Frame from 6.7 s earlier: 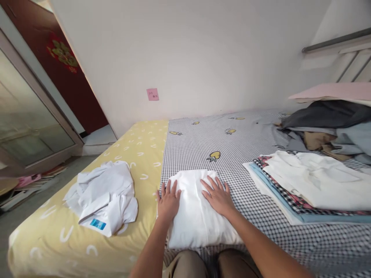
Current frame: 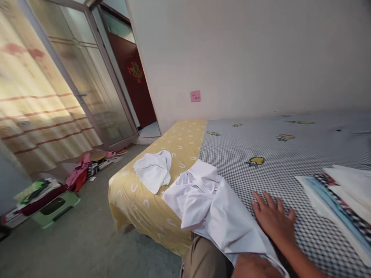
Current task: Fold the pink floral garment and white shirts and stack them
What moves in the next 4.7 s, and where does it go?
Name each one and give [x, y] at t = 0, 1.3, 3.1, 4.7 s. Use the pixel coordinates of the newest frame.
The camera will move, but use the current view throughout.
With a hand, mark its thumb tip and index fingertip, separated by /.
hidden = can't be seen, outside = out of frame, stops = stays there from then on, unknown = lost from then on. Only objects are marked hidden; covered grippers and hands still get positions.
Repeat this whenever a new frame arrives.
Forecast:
white shirt with blue tag: hidden [214, 211] [247, 234] [226, 196]
right hand: [254, 203]/[254, 193] [290, 259]/[272, 249] [307, 255]/[319, 250] [313, 136]/[334, 118]

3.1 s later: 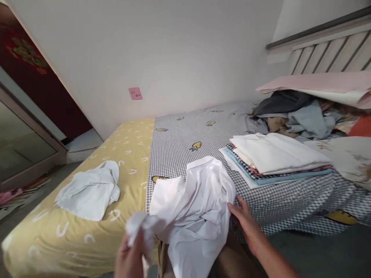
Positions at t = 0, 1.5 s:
white shirt with blue tag: [194, 212] [170, 190]
left hand: [142, 231]/[140, 222] [114, 165]/[106, 157]
right hand: [228, 204]/[234, 196] [213, 123]/[221, 108]

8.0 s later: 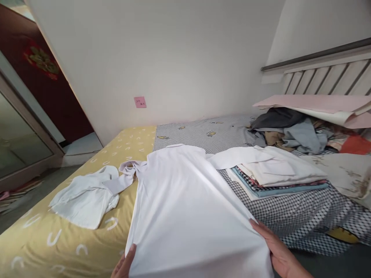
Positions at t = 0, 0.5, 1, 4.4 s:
white shirt with blue tag: [188, 212] [184, 203] [180, 193] [182, 176]

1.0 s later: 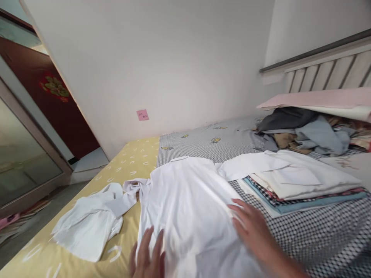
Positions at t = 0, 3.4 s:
white shirt with blue tag: [188, 212] [189, 191]
left hand: [155, 249]/[159, 232] [178, 214]/[171, 204]
right hand: [235, 216]/[227, 207] [190, 215]/[185, 204]

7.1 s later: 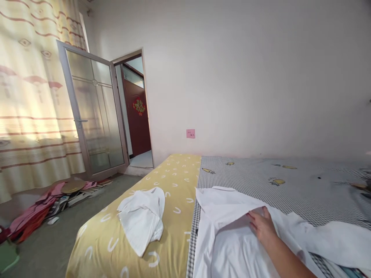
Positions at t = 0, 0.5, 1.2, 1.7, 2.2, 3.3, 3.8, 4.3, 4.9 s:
white shirt with blue tag: [241, 232] outside outside outside outside outside outside outside [261, 251]
right hand: [247, 205]/[263, 205] [273, 248]/[272, 241] outside outside outside outside unknown

